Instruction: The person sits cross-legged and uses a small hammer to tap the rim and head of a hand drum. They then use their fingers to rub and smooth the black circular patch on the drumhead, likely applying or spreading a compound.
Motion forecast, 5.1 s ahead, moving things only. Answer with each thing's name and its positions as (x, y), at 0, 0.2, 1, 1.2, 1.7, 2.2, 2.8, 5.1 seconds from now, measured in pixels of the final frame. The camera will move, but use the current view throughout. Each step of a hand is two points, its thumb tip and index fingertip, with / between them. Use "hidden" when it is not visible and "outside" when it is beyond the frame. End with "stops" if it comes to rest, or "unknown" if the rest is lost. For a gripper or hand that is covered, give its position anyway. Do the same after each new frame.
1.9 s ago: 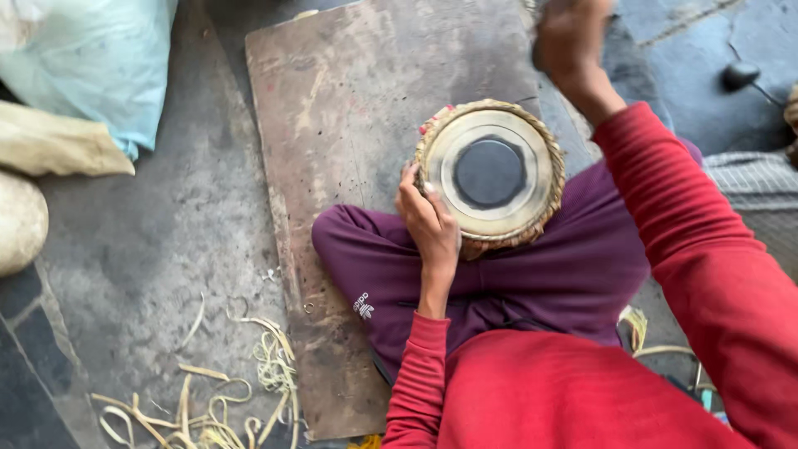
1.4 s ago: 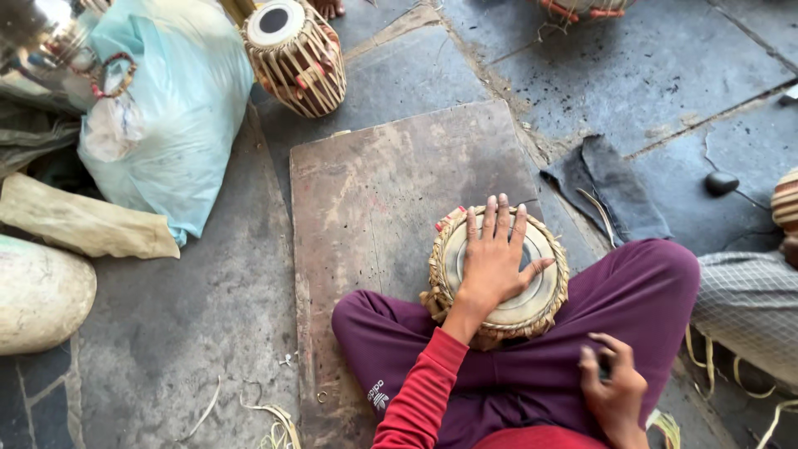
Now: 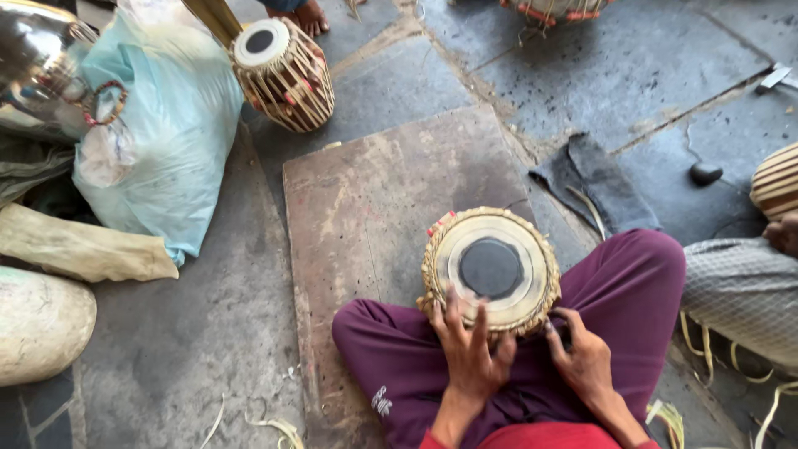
smooth black polishing stone: (561, 332) (561, 334) (578, 340) (544, 305) hidden hidden hidden (511, 229)
left hand: (515, 332)/(492, 297) (512, 327)/(495, 297) (516, 318)/(489, 284) (477, 238)/(448, 209) (484, 216)/(471, 216) (486, 211)/(473, 214) (483, 208)/(471, 212) (452, 251)/(434, 228)
right hand: (550, 328)/(556, 311) (550, 329)/(557, 312) (594, 302)/(595, 291) (565, 283)/(550, 272) (484, 263)/(476, 253) (479, 256)/(476, 246) (485, 269)/(484, 259) (512, 214)/(507, 216)

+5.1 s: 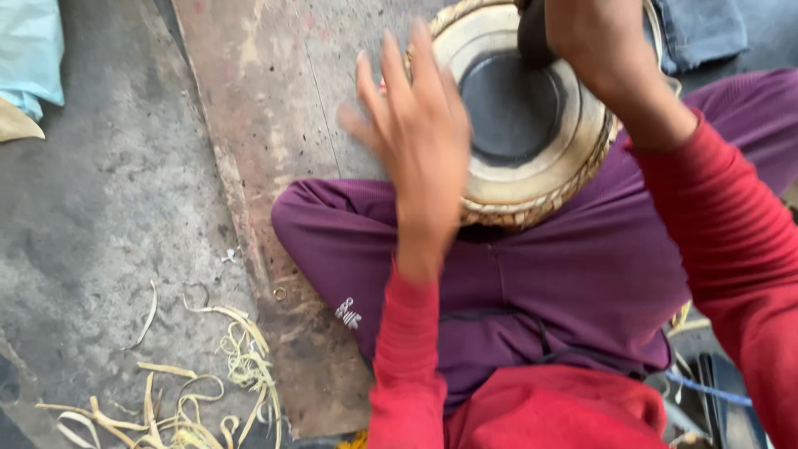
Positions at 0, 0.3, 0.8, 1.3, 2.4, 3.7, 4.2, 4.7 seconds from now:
tabla drum with braided rim: (509, 110) (509, 110) (499, 112) (498, 110) (490, 107) (490, 110) (487, 112) (482, 102)
smooth black polishing stone: (536, 37) (483, 115) hidden hidden hidden hidden hidden hidden
left hand: (441, 67)/(411, 20) (533, 113)/(453, 68) (603, 27)/(597, 20) outside (562, 61)/(555, 62) (628, 33)/(616, 38) (529, 53)/(520, 59) (510, 56)/(501, 64)
right hand: (543, 7)/(533, 12) outside outside outside outside/(535, 2) (622, 16)/(593, 57) (607, 25)/(594, 74) (611, 19)/(599, 66)

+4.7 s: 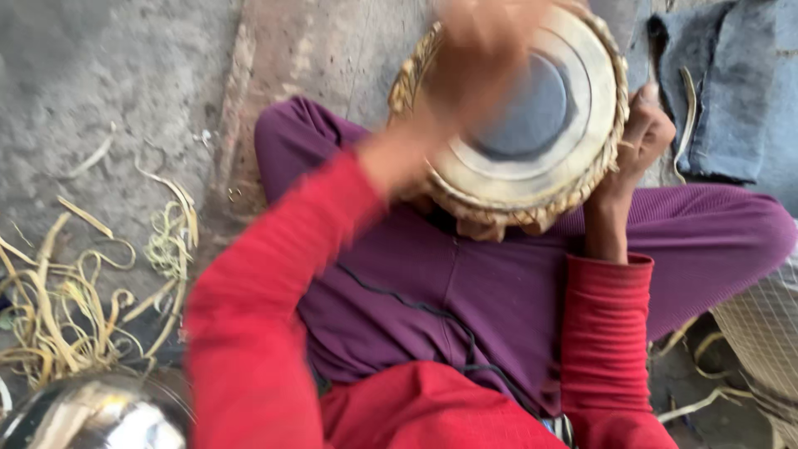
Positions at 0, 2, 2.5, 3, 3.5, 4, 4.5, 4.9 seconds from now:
smooth black polishing stone: hidden hidden (436, 4) (433, 1) outside (389, 129) (392, 109) (441, 95)
right hand: (658, 89)/(627, 130) (499, 227)/(583, 158) (485, 222)/(501, 162) (514, 211)/(528, 158) (501, 209)/(539, 149) (467, 240)/(518, 152) (474, 250)/(527, 174) (488, 245)/(527, 168)

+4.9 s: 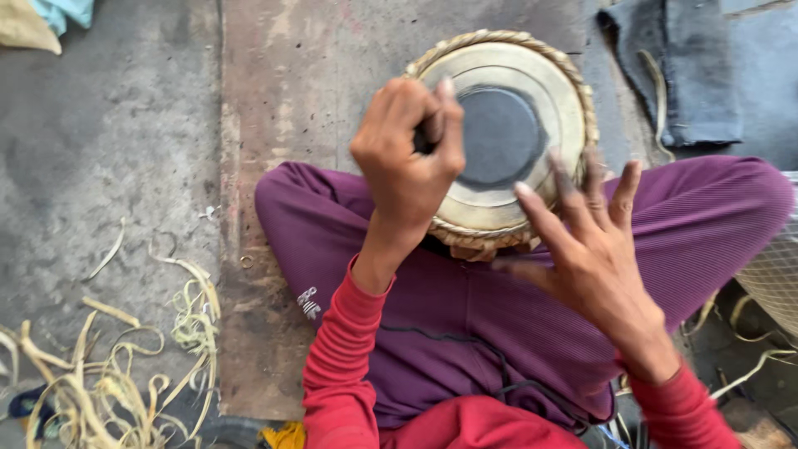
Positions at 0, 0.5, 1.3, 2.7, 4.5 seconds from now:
tabla drum with braided rim: (489, 140) (489, 140) (490, 141) (465, 92) (465, 95)
smooth black polishing stone: (425, 138) (443, 125) (397, 124) hidden hidden
left hand: (444, 82)/(423, 130) (462, 79)/(444, 106) (389, 67)/(381, 117) (483, 25)/(486, 33) outside
right hand: (501, 262)/(521, 184) (522, 253)/(541, 163) (516, 200)/(535, 100) (559, 104)/(557, 68) (564, 116)/(586, 81)

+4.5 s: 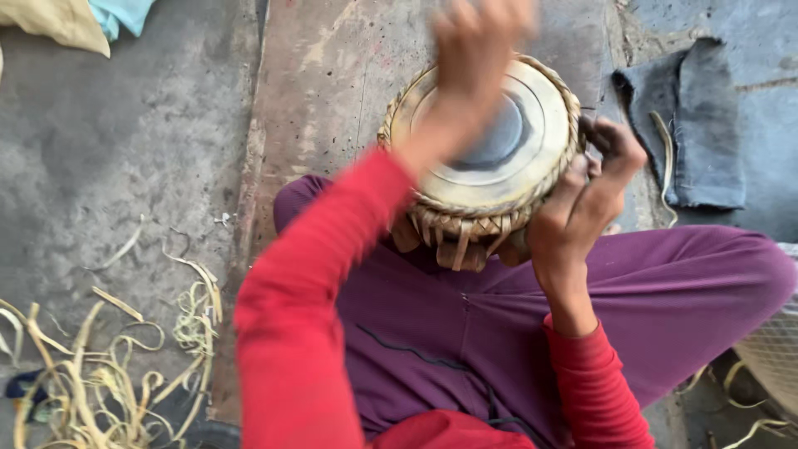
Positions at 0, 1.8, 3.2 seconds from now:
tabla drum with braided rim: (480, 145) (484, 198) (484, 198)
dark blue-grey cloth: (686, 127) (713, 141) (716, 134)
left hand: (546, 42)/(558, 32) (437, 120)/(423, 158) (437, 122)/(423, 157)
right hand: (571, 174)/(593, 145) (785, 124)/(794, 120) unknown

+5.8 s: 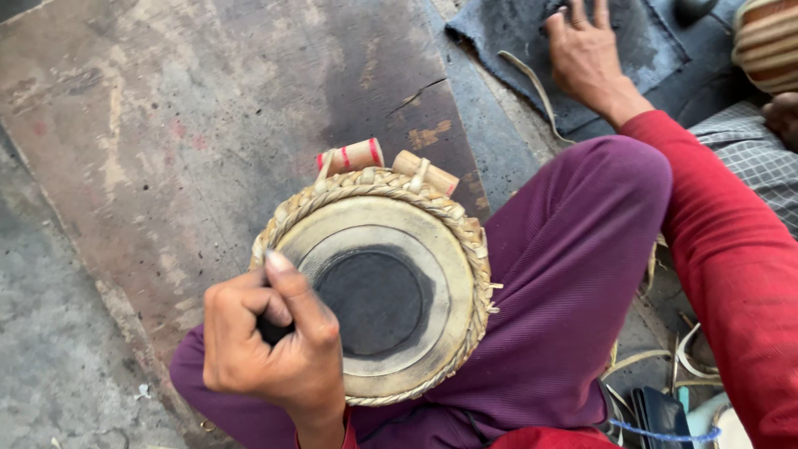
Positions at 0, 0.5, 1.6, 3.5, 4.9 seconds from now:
smooth black polishing stone: (276, 328) (276, 306) (266, 318) (268, 325) (427, 422)
left hand: (271, 253)/(283, 316) (271, 248)/(276, 307) (263, 256)/(271, 313) (264, 260)/(273, 320) (270, 209)/(239, 210)
right hand: (558, 27)/(557, 15) (574, 22)/outside unknown

